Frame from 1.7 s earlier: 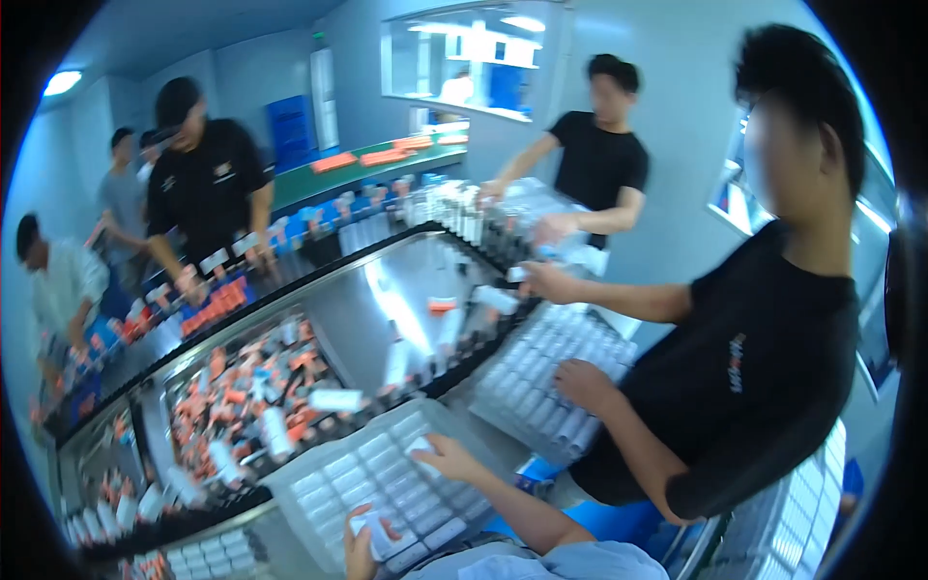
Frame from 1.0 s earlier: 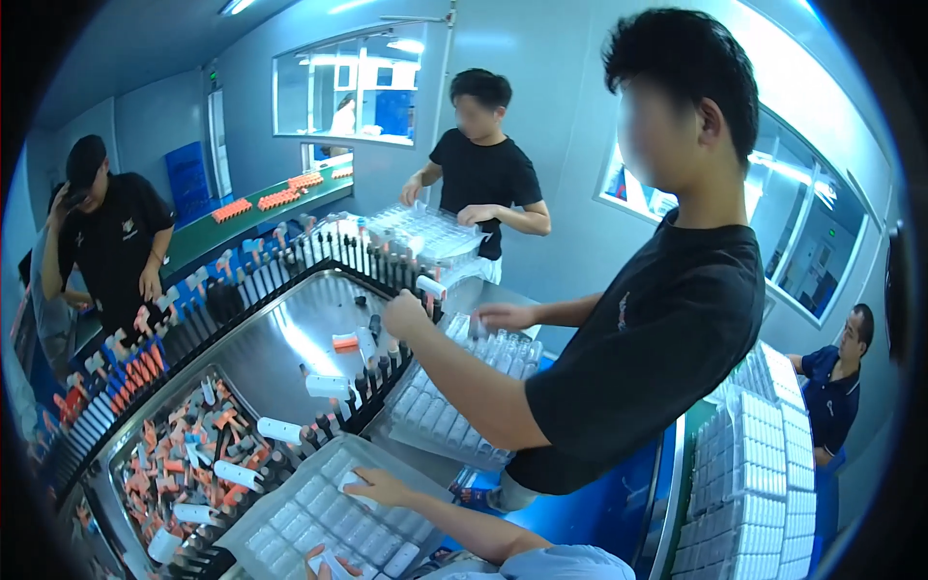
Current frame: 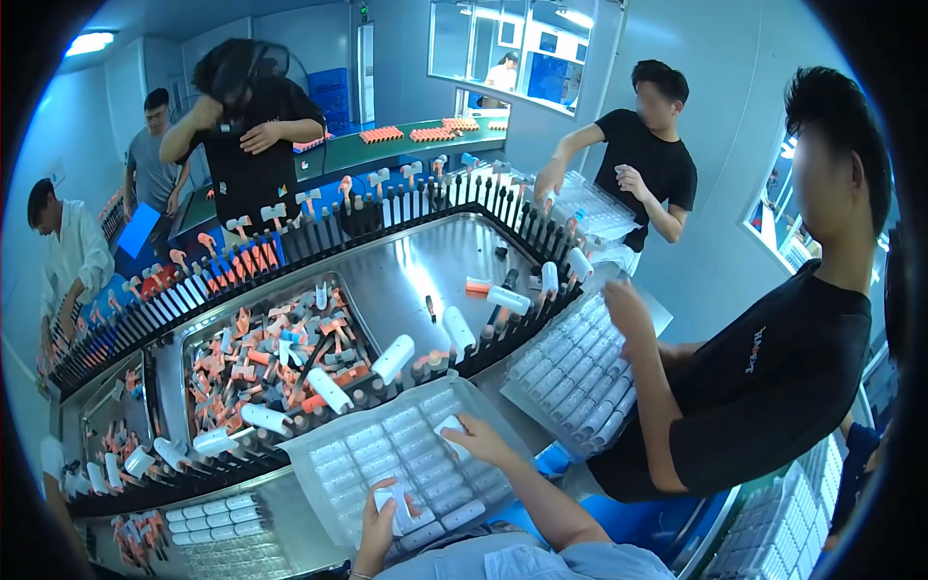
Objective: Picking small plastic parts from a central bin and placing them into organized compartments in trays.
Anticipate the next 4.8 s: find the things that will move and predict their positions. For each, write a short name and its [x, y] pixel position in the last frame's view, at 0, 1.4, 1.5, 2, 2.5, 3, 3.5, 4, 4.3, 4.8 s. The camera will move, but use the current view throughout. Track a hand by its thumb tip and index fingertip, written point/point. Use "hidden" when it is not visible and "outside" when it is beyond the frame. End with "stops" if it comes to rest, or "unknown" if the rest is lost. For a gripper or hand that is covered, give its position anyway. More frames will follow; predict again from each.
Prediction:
white plastic shell: [454, 435] [422, 439] [427, 438] [428, 440] [426, 437] [425, 436] [439, 425] [445, 419] [466, 396] [507, 357]
white plastic shell: [393, 506] [361, 503] [363, 502] [366, 499] [363, 502] [362, 504] [367, 503] [371, 503] stops
white plastic shell: [406, 518] [374, 514] [378, 514] [382, 510] [378, 512] [377, 515] [381, 512] [385, 513] stops
left hand: [393, 499]/[393, 482] [360, 496]/[362, 479] [362, 496]/[365, 479] [366, 496]/[369, 479] [364, 496]/[366, 479] [363, 499]/[366, 481] [368, 497]/[370, 480] [373, 497]/[375, 480] stops
right hand: [444, 432]/[446, 426] [412, 436]/[416, 435] [415, 435]/[418, 433] [420, 437]/[422, 437] [418, 434]/[418, 432] [416, 435]/[419, 432] [433, 420]/[433, 418] [438, 414]/[438, 412] [459, 392]/[457, 383] [497, 349]/[499, 341]

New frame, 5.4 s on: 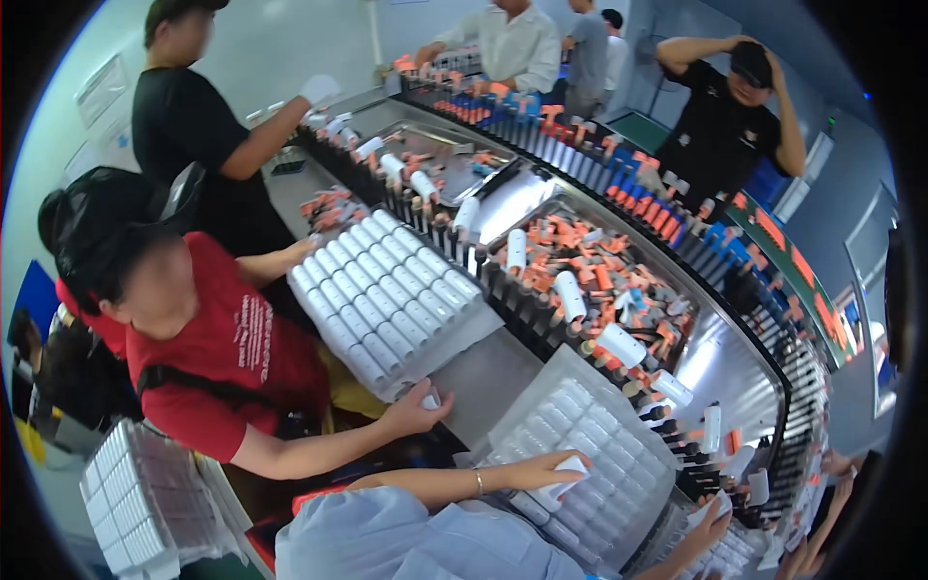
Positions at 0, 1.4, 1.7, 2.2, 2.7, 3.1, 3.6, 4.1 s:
white plastic shell: [713, 510] [722, 517] [723, 472] [671, 380] [625, 350] stops
white plastic shell: [568, 473] [552, 468] [560, 477] [557, 479] [588, 429] [594, 431] [637, 351] [587, 304]
white plastic shell: [551, 493] [529, 481] [539, 472] [556, 456] [574, 439] [613, 491] [599, 506] [646, 472]
left hand: [581, 477]/[591, 469] [559, 467]/[570, 457] [561, 487]/[574, 468] [559, 491]/[571, 468] [590, 447]/[596, 406] [604, 433]/[613, 402] [626, 364]/[653, 354] [579, 319]/[591, 298]
right hand: [721, 501]/[720, 497] [726, 507]/[728, 504] [718, 469]/[731, 462] [666, 380]/[682, 377] [581, 445]/[609, 425] [629, 474]/[630, 458] [627, 494]/[603, 481] [662, 462]/[666, 443]

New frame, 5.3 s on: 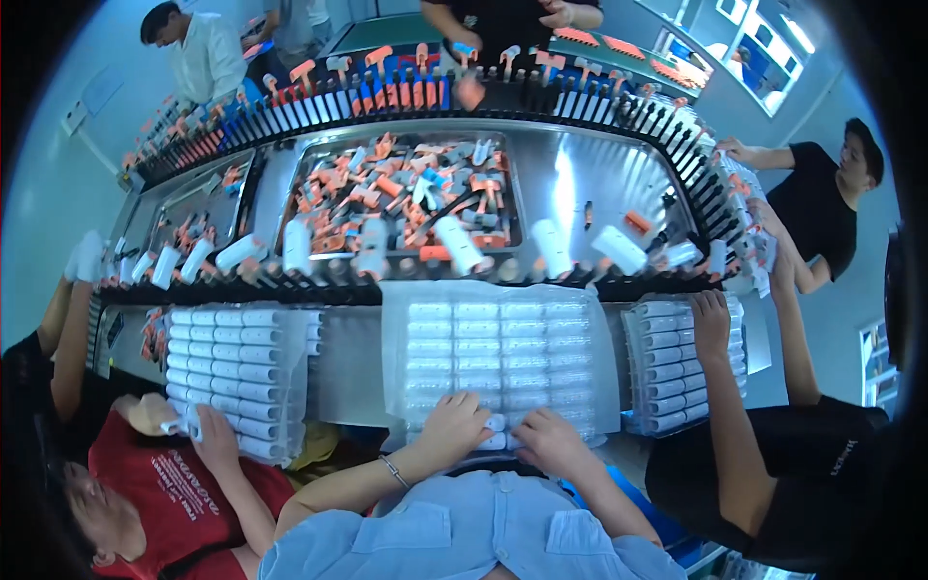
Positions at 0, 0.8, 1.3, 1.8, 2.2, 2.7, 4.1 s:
clear plastic compartment tray: [497, 365] [497, 365] [497, 365] [497, 365] [497, 365] [497, 365] [526, 379]
white plastic shell: [490, 423] [480, 378] [479, 382] [465, 377] [473, 377] [471, 380] [386, 380]
white plastic shell: [525, 436] [693, 280] [626, 234] [624, 244] [624, 244] [624, 244] hidden
white plastic shell: [490, 441] [490, 441] [490, 441] [490, 441] [479, 431] [573, 366] [662, 381]
left hand: [489, 435]/[486, 419] [490, 386]/[476, 364] [489, 389]/[476, 366] [471, 364]/[468, 360] [479, 364]/[474, 361] [476, 365]/[475, 367] [399, 369]/[392, 369]
right hand: [521, 452]/[519, 437] [688, 277]/[699, 269] [622, 228]/[636, 222] [507, 407]/[510, 396] [485, 446]/[481, 430] [569, 380]/[579, 356] [647, 390]/[653, 377]

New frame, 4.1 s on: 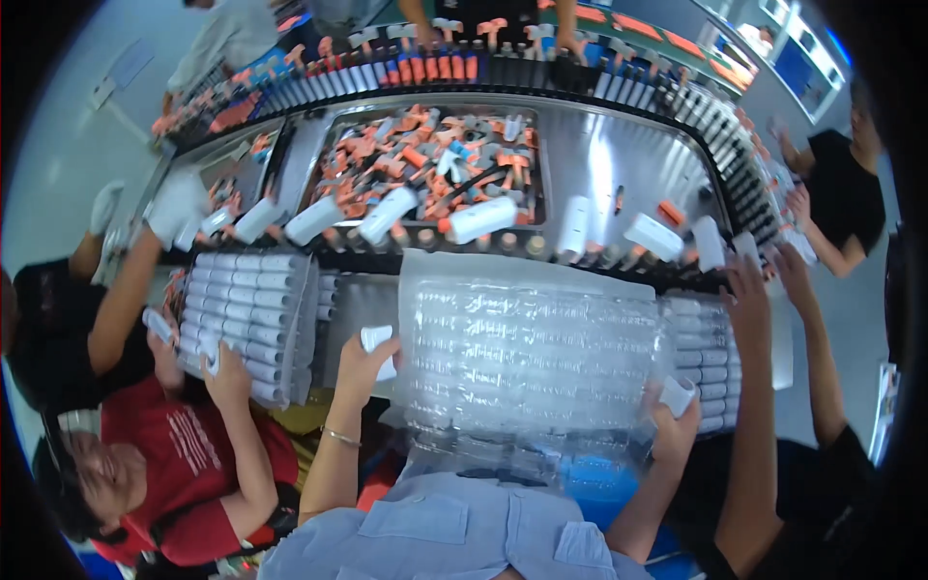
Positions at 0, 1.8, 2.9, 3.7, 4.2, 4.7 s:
white plastic shell: [380, 349] [521, 311] [503, 309] [509, 300] stops
white plastic shell: [676, 394] hidden [560, 281] [546, 298] stops
left hand: [395, 341]/[391, 341] [533, 319]/[528, 305] [512, 314]/[504, 298] [521, 305]/[511, 294] stops

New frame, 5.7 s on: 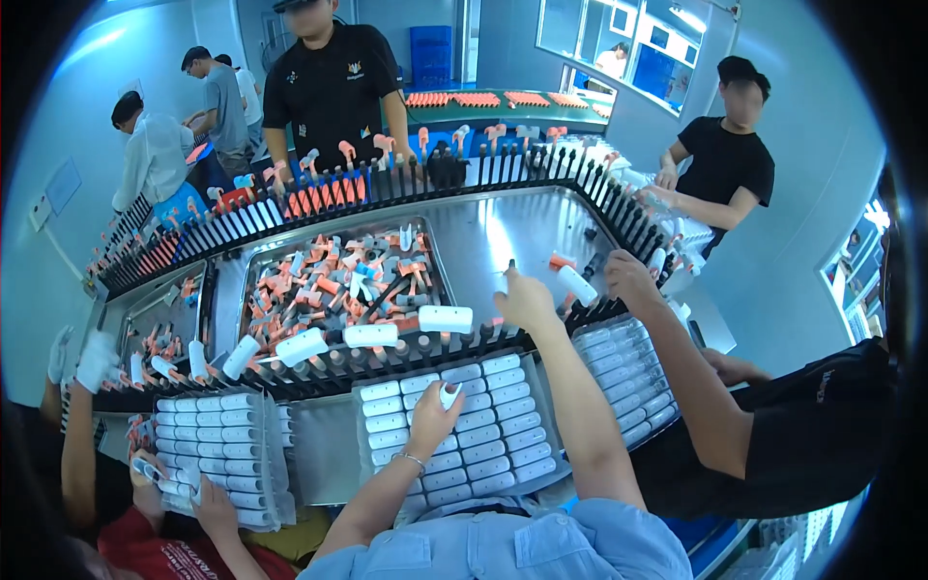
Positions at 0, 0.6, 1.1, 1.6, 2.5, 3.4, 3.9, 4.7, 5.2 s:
white plastic shell: [450, 394] [450, 395] [448, 393] [444, 393] [446, 393] [451, 390] [448, 402] [430, 418] [428, 419]
white plastic shell: [500, 364] [500, 365] [490, 364] [511, 368] [480, 372] [509, 385] [517, 380] [533, 369] [572, 298]
left hand: [463, 397]/[449, 389] [463, 397]/[450, 390] [462, 396]/[449, 388] [460, 395]/[447, 388] [460, 393]/[448, 386] [465, 391]/[451, 383] [463, 404]/[447, 388] [446, 418]/[431, 408] [443, 419]/[429, 409]
right hand: [501, 292]/[512, 277] [489, 367]/[487, 362] [487, 371]/[489, 359] [512, 362]/[512, 362] [476, 367]/[474, 377] [501, 378]/[501, 386] [493, 352]/[494, 349] [527, 359]/[523, 368] [567, 306]/[567, 278]

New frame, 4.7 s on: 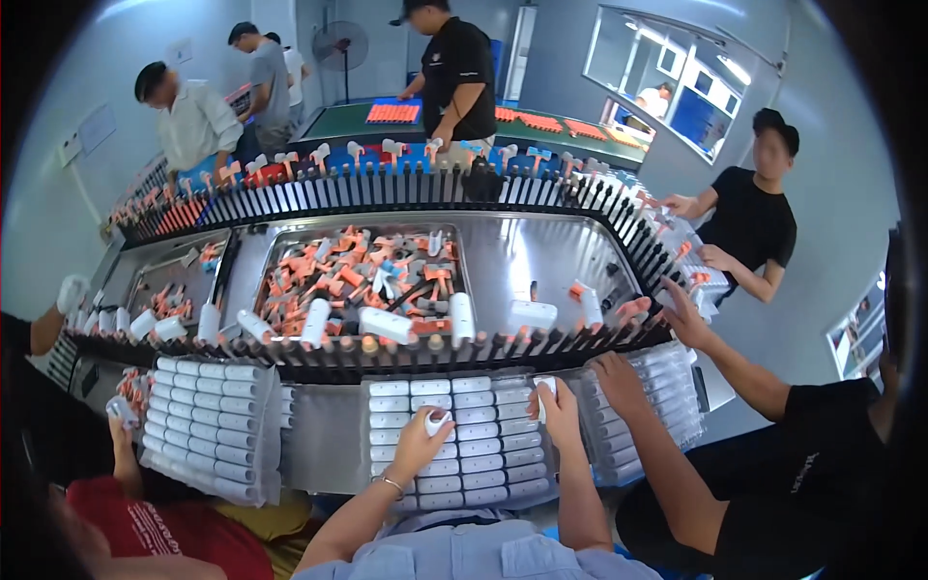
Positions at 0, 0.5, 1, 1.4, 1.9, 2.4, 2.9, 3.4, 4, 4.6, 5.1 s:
white plastic shell: [436, 422] [434, 423] [437, 423] [433, 423] [434, 419] [430, 418] [429, 418] [431, 416] [431, 418] [431, 418] [459, 395]
white plastic shell: [545, 394] [597, 335] [507, 309] [456, 323] [456, 323] [456, 323] hidden hidden hidden hidden hidden
white plastic shell: hidden [510, 394] [510, 394] [511, 395] [512, 395] [523, 381] [514, 411] [571, 382] [543, 381] [573, 369] [517, 393]
left hand: [452, 425]/[439, 413] [449, 425]/[437, 413] [450, 425]/[439, 413] [447, 425]/[435, 412] [448, 421]/[435, 412] [446, 422]/[433, 411] [446, 421]/[433, 410] [447, 420]/[434, 409] [447, 421]/[434, 410] [446, 420]/[433, 409] [479, 397]/[465, 386]
right hand: [542, 384]/[536, 392] [591, 341]/[596, 315] [489, 323]/[511, 328] [464, 364]/[468, 354] [504, 399]/[509, 383] [527, 382]/[528, 375] [514, 404]/[508, 406] [562, 385]/[568, 372] [535, 385]/[542, 369] [564, 371]/[572, 357] [509, 401]/[518, 387]

